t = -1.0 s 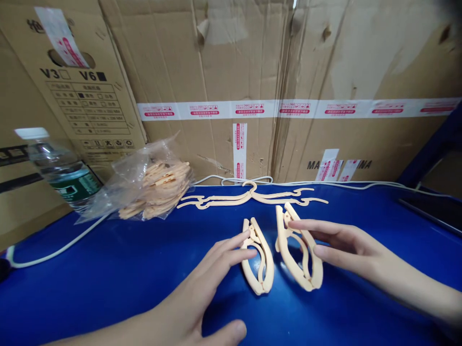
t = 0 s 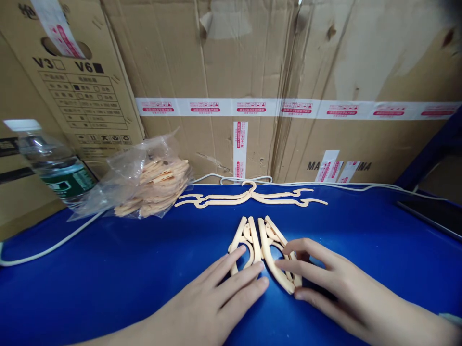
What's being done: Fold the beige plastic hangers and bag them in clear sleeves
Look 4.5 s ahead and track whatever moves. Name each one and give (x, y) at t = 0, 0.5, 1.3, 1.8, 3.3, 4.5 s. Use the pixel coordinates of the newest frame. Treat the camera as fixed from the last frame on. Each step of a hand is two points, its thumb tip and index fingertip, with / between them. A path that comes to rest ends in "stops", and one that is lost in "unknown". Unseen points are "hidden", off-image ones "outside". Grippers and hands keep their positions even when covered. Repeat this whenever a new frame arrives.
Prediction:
beige plastic folding hanger: (245, 245) (242, 240) (239, 237) (239, 242) stops
beige plastic folding hanger: (279, 255) (274, 248) (271, 240) stops
beige plastic folding hanger: (250, 196) (250, 196) (250, 196) (250, 196) (274, 192) (259, 219)
left hand: (245, 333)/(275, 285) outside/(269, 269) (240, 314)/(251, 268) (217, 237)/(213, 239) (212, 225)/(217, 242) (222, 236)/(224, 225)
right hand: (298, 287)/(269, 263) (295, 276)/(270, 254) (297, 288)/(270, 251) (306, 225)/(295, 206) (314, 212)/(317, 217) (351, 230)/(314, 221)

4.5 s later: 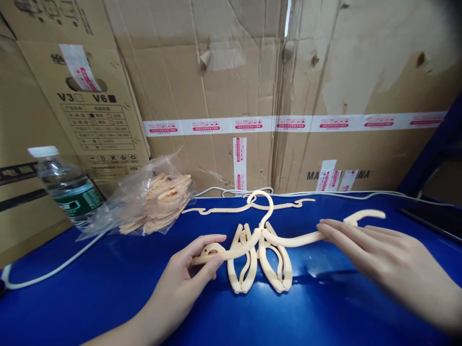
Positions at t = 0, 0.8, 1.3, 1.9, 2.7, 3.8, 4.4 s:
beige plastic folding hanger: (260, 234) (257, 236) (269, 283) (262, 281) (267, 273) (270, 281) (277, 285)
left hand: (225, 252)/(227, 240) (222, 249)/(217, 236) (233, 263)/(227, 248) (238, 277)/(232, 277) (242, 314)/(258, 265) (242, 336)/(254, 278) outside/(271, 286)
right hand: (352, 243)/(316, 234) (316, 233)/(303, 226) (311, 243)/(309, 229) (309, 319)/(281, 276) (311, 309)/(282, 277) (313, 319)/(287, 297) (316, 303)/(290, 285)

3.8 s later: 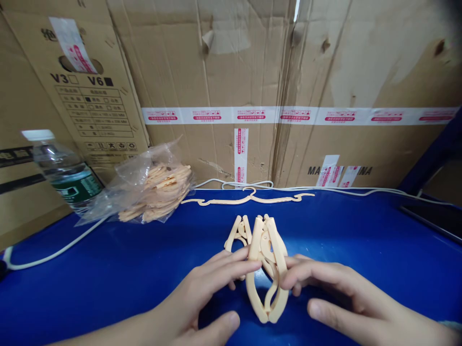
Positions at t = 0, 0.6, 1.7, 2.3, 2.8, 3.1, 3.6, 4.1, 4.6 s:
beige plastic folding hanger: (238, 241) (238, 241) (226, 243) (223, 236) stops
beige plastic folding hanger: (273, 248) (273, 248) (256, 245) (252, 240) (253, 235) stops
beige plastic folding hanger: (267, 269) (274, 273) (287, 249) (283, 246) (282, 245) (281, 240) stops
left hand: (237, 319)/(251, 266) (239, 337)/(268, 274) (248, 334)/(263, 282) (235, 310)/(252, 263) (230, 292)/(241, 266) (231, 295)/(242, 268) (220, 258)/(224, 260) (215, 240)/(211, 247) (215, 234)/(208, 244)
right hand: (308, 306)/(283, 285) (312, 291)/(287, 273) (295, 276)/(279, 244) (301, 274)/(279, 239) (299, 287)/(273, 251) (297, 283)/(273, 243) (302, 262)/(284, 234) (309, 232)/(302, 229) (308, 231)/(302, 227)

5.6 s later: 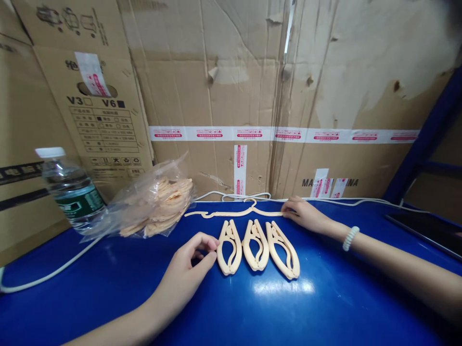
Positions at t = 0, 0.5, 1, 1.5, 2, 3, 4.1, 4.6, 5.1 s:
beige plastic folding hanger: (253, 209) (277, 196) (264, 220) (257, 229) (261, 236) (266, 263) (269, 269) (272, 281) hidden
left hand: (219, 249)/(214, 253) (217, 248)/(217, 244) (223, 251)/(213, 220) (227, 255)/(232, 244) (226, 256)/(230, 244) (229, 254)/(221, 234) (254, 334)/(259, 254) (262, 342)/(269, 267) (256, 341)/(266, 273)
right hand: (284, 212)/(283, 215) (313, 218)/(320, 222) (310, 239)/(308, 238) (319, 249)/(301, 246) unknown

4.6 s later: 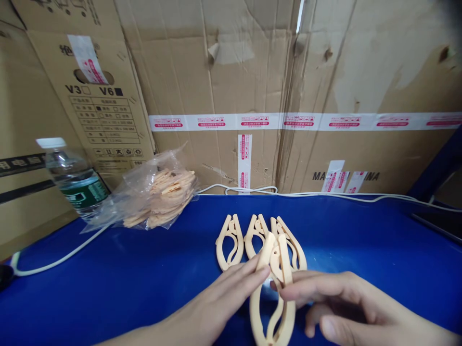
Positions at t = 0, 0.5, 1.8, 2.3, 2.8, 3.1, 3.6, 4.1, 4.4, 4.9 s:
beige plastic folding hanger: (230, 243) (230, 243) (229, 205) stops
beige plastic folding hanger: (257, 238) (257, 238) (249, 206) stops
beige plastic folding hanger: (290, 245) (290, 245) (271, 208) stops
beige plastic folding hanger: (273, 291) hidden (290, 204) stops
clear plastic sleeve: (139, 185) (139, 185) (139, 185) (159, 173) (241, 223) (287, 259) (265, 259) (266, 266) (263, 267) (260, 263)
left hand: outside/(271, 270) outside/(268, 275) (247, 241)/(253, 214) (179, 184)/(159, 144) (223, 316)/(251, 293) outside/(277, 341) (257, 322)/(270, 306) (243, 314)/(245, 326) (254, 316)/(250, 315) outside/(258, 321)

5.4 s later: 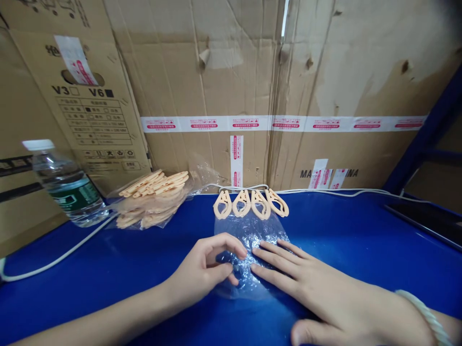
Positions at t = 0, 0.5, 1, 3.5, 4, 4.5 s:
beige plastic folding hanger: (277, 203) (277, 203) (277, 203) (293, 316) (281, 254) (277, 236)
clear plastic sleeve: (250, 252) (251, 255) (251, 255) (265, 258) (261, 253) (257, 250)
left hand: (235, 266)/(248, 263) (208, 299)/(248, 293) (218, 299)/(250, 290) (239, 297)/(274, 282) (240, 299)/(272, 280) (240, 301)/(272, 285)
right hand: outside/(252, 267) outside/(252, 268) outside/(255, 264) outside (288, 307)/(279, 295) (300, 267)/(277, 254)

